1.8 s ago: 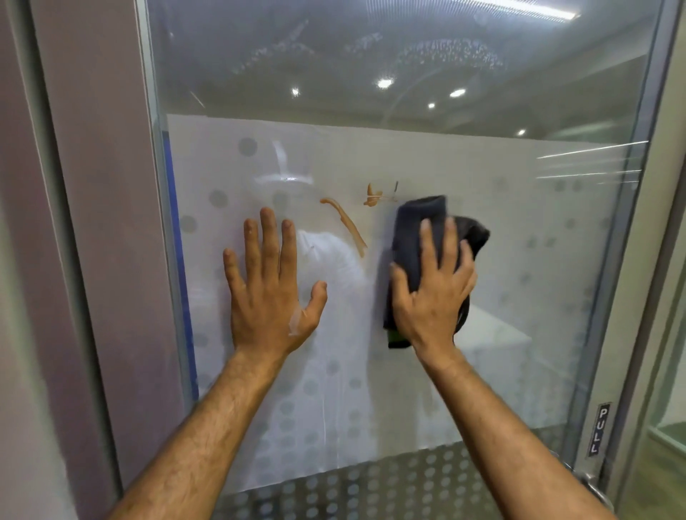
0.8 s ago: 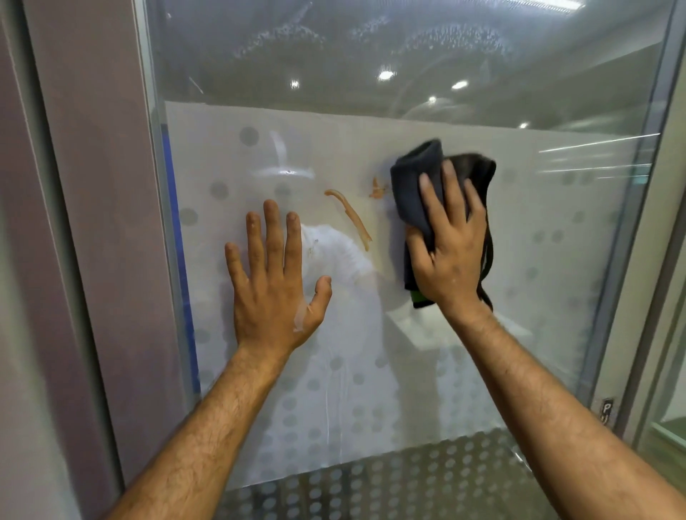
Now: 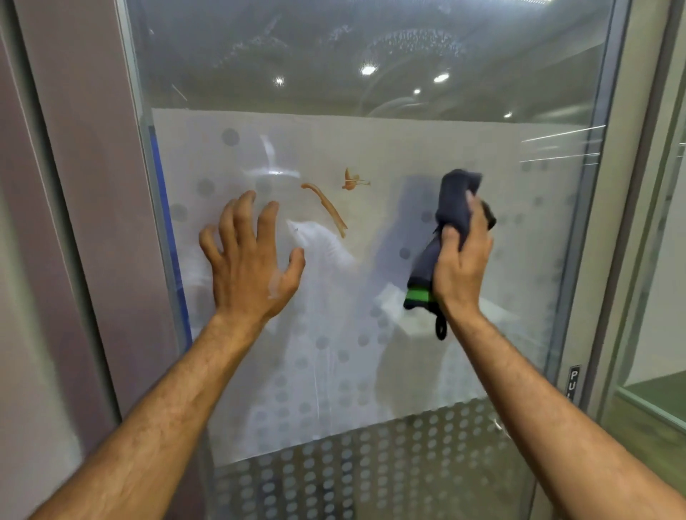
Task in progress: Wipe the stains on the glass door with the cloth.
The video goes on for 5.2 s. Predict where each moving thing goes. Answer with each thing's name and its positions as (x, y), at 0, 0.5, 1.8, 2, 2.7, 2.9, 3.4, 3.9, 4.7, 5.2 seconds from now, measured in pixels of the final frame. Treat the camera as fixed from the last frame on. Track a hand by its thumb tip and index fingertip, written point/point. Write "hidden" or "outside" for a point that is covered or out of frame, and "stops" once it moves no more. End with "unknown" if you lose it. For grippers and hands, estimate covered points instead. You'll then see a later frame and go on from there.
dark grey and green cloth: (450, 241) (439, 208) (448, 288) (424, 287) (402, 233) (391, 218) (311, 227) (374, 262) (306, 288) (325, 325)
left hand: (294, 249)/(263, 202) (289, 233)/(245, 174) (289, 235)/(245, 177) (291, 237)/(241, 176) (240, 240)/(195, 173) (243, 239)/(178, 172) (238, 237)/(177, 174) (239, 245)/(175, 177) stops
right hand: (449, 231)/(466, 197) (419, 191)/(441, 164) (437, 277)/(471, 260) (413, 277)/(436, 256) (385, 220)/(408, 192) (376, 200)/(394, 173) (267, 236)/(283, 194) (342, 272)/(359, 225) (270, 318)/(271, 276) (304, 358)/(290, 324)

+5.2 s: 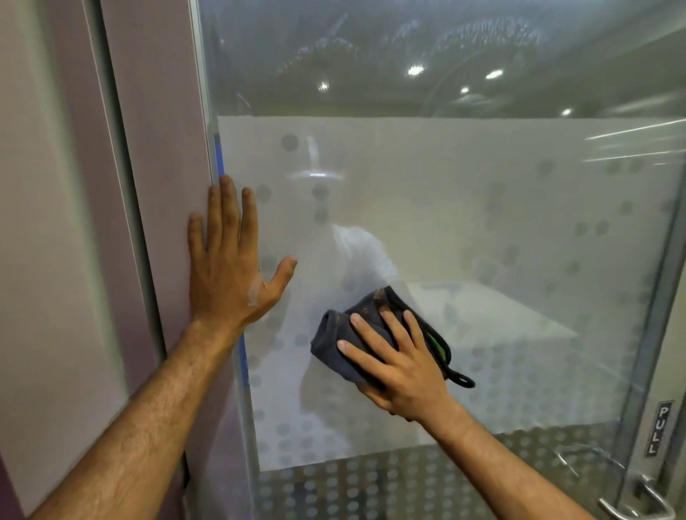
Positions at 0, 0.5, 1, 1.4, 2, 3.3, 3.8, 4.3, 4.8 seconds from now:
dark grey and green cloth: (377, 338) (403, 186) (564, 235) (476, 347) (391, 337) (564, 215) (425, 204) (438, 263) (478, 217)
left hand: (291, 253)/(241, 186) (284, 251)/(240, 186) (284, 253)/(240, 189) (285, 255)/(240, 190) (286, 256)/(240, 189) (392, 235)/(363, 168) (379, 228)/(348, 167) (411, 262)/(355, 175) (409, 260)/(355, 173)
right hand: (353, 371)/(341, 334) (385, 197)/(383, 147) (552, 222)/(596, 199) (451, 335)/(492, 319) (358, 366)/(362, 318) (521, 201)/(588, 171) (390, 229)/(400, 170) (417, 289)/(413, 238) (440, 218)/(475, 177)

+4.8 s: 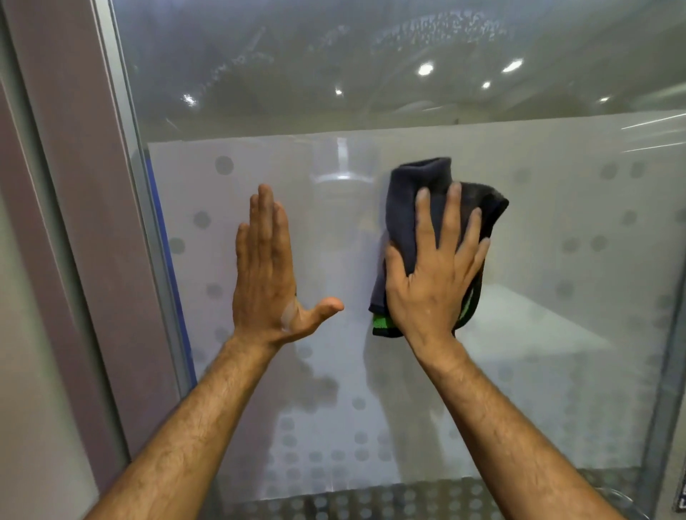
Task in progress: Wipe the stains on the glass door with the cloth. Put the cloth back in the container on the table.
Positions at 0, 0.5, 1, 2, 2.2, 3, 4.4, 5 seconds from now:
dark grey and green cloth: (434, 238) (362, 243) (433, 340) outside outside outside outside hidden
left hand: (344, 291)/(279, 198) (328, 271)/(286, 196) (340, 267)/(286, 194) (380, 447)/(386, 398) outside/(402, 472) outside outside unknown
right hand: (391, 240)/(428, 192) (312, 273)/(316, 216) (413, 369)/(400, 314) (514, 504)/(502, 457) outside/(494, 473) outside outside unknown

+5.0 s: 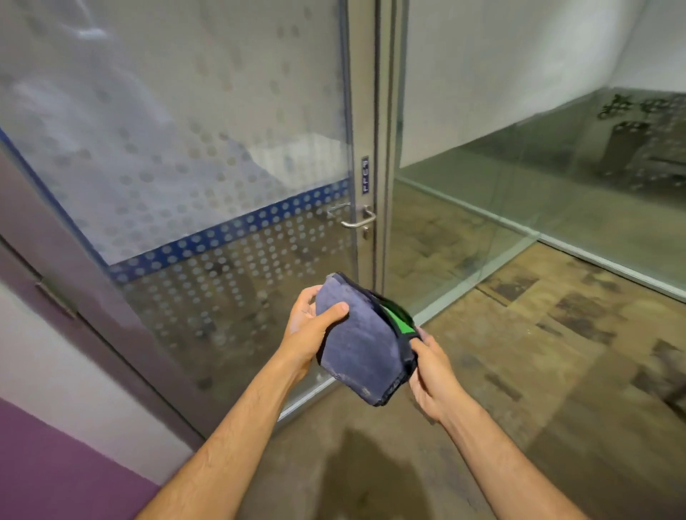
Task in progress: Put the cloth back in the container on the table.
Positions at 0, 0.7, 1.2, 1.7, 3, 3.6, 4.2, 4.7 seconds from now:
dark grey and green cloth: (363, 339) (655, 444) outside outside outside outside outside outside
left hand: (348, 307)/(333, 292) (674, 397)/(629, 362) outside outside outside outside outside outside
right hand: (399, 343)/(400, 329) outside outside outside outside outside outside outside

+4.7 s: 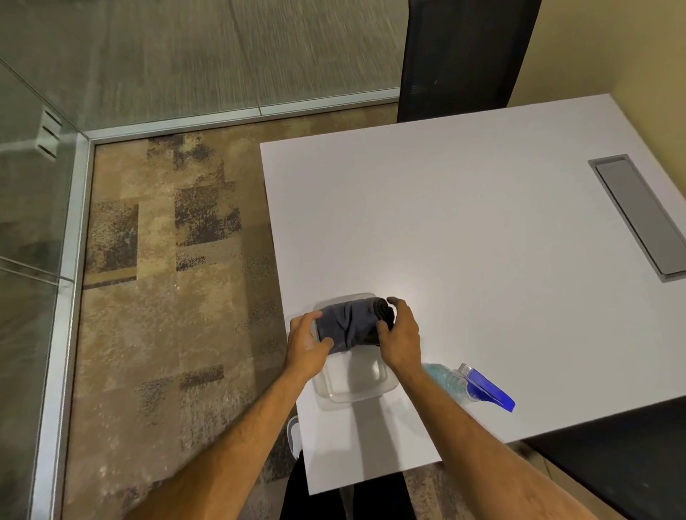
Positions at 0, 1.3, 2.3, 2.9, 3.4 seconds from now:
spray bottle with blue trigger: (463, 385) (454, 383) (410, 365) (362, 380) (358, 383)
left hand: (326, 342)/(320, 315) (468, 407)/(462, 385) (417, 376)/(416, 364) (371, 391)/(367, 368) (346, 393)/(350, 365)
right hand: (385, 325)/(390, 302) (484, 402)/(473, 375) (430, 369)/(411, 355) (375, 382)/(359, 372) (363, 387)/(349, 367)

